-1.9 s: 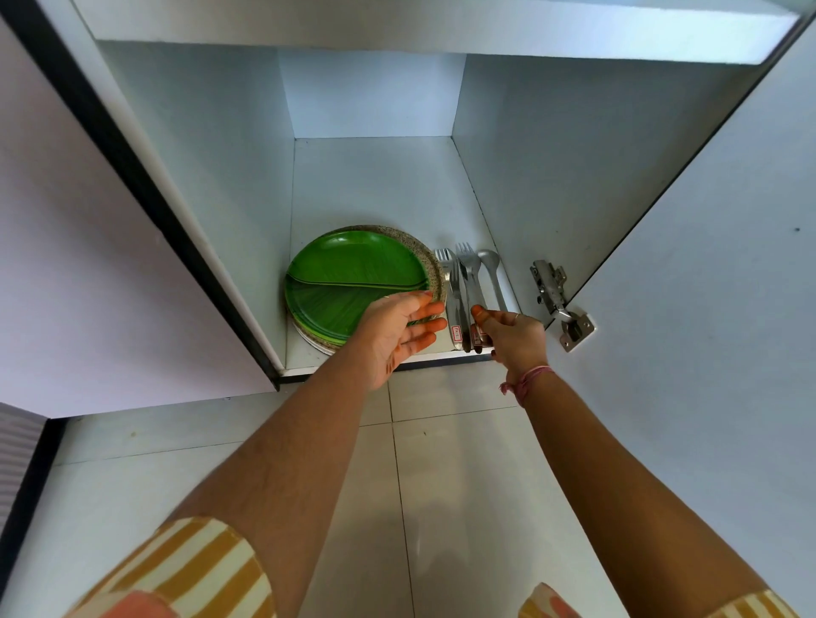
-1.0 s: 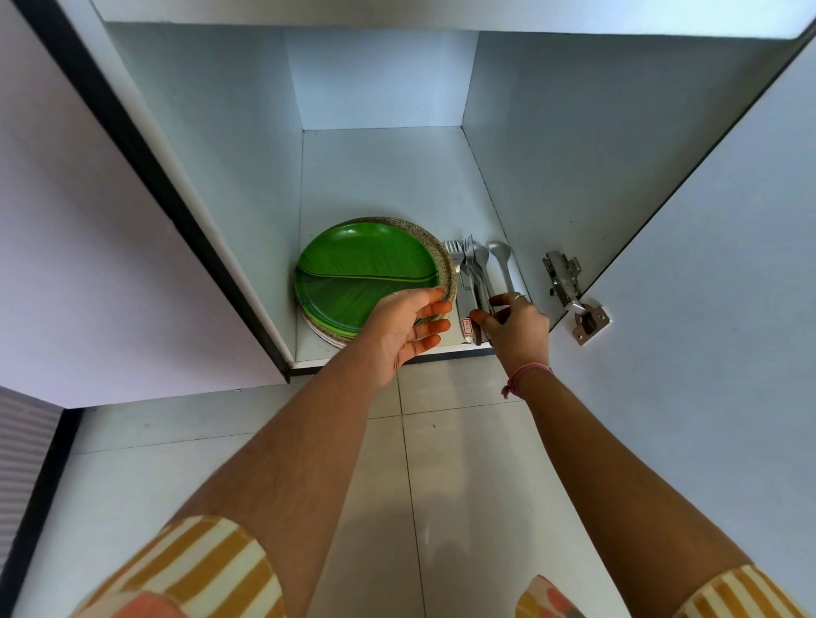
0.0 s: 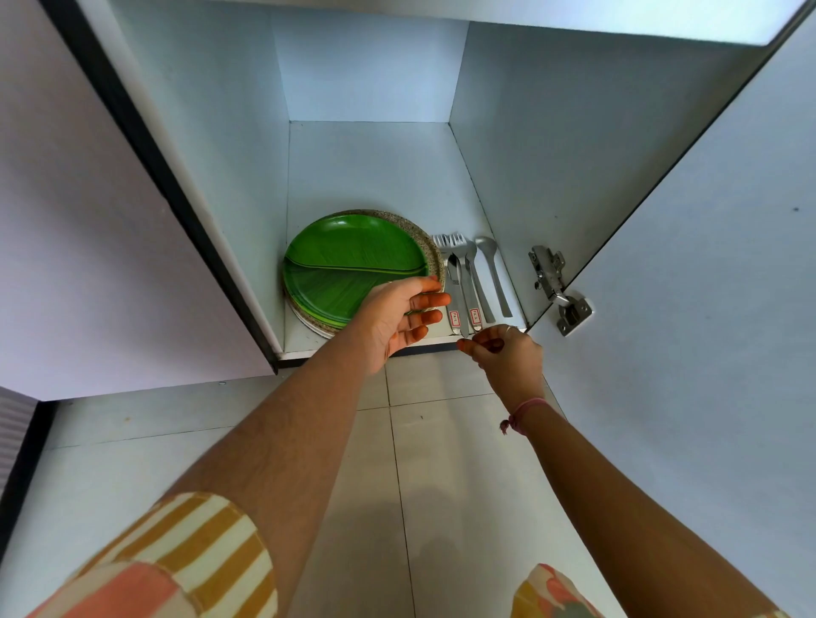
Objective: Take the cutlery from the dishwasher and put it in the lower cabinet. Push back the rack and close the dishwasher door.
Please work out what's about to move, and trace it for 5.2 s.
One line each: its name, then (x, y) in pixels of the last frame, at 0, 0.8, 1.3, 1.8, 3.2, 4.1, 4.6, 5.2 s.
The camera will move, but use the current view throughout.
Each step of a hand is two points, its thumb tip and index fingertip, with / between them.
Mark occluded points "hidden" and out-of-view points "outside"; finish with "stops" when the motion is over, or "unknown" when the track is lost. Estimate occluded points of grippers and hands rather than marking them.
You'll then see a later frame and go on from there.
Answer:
pale pink cabinet door: (708, 331) (708, 331) (708, 331) (708, 331) outside outside outside outside
left hand: (433, 282)/(444, 286) (411, 273)/(422, 279) (372, 205)/(382, 207) unknown
right hand: (461, 340)/(472, 339) (466, 346)/(473, 349) (564, 280)/(577, 300) unknown

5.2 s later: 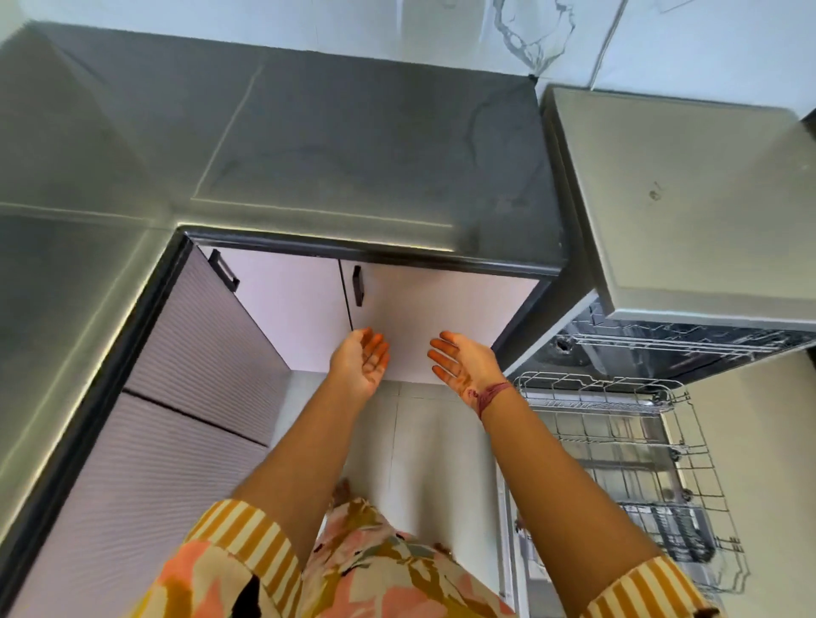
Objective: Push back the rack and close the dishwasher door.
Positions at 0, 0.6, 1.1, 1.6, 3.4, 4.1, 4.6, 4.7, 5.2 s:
wire dishwasher rack with cutlery basket: (625, 471) (625, 471) (625, 471) (625, 471) (620, 436) (605, 356) (607, 352) (609, 354) (612, 367)
left hand: (376, 340)/(385, 337) (500, 562)/(506, 554) outside outside (622, 508)/(622, 506) (595, 375)/(599, 374) (597, 364)/(601, 368) (598, 367)/(600, 374) (605, 485)/(613, 488)
right hand: (450, 343)/(440, 344) (611, 547)/(599, 543) outside outside (664, 519)/(654, 514) (628, 378)/(618, 378) (627, 369)/(615, 366) (626, 368)/(613, 367) (635, 486)/(632, 485)

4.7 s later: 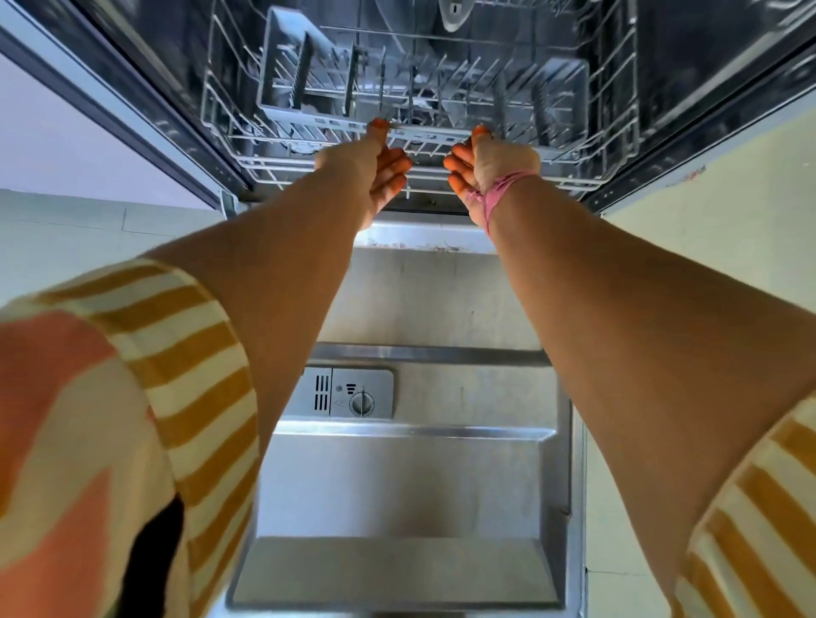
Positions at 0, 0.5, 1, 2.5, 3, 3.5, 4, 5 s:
wire dishwasher rack with cutlery basket: (421, 83) (423, 125) (423, 125) (423, 125) hidden hidden hidden hidden
steel dishwasher door: (414, 408) (414, 408) (414, 408) (479, 460) (517, 88) outside outside outside
left hand: (386, 126)/(398, 149) (362, 414)/(375, 423) outside unknown
right hand: (473, 133)/(454, 137) (434, 416)/(424, 416) outside unknown

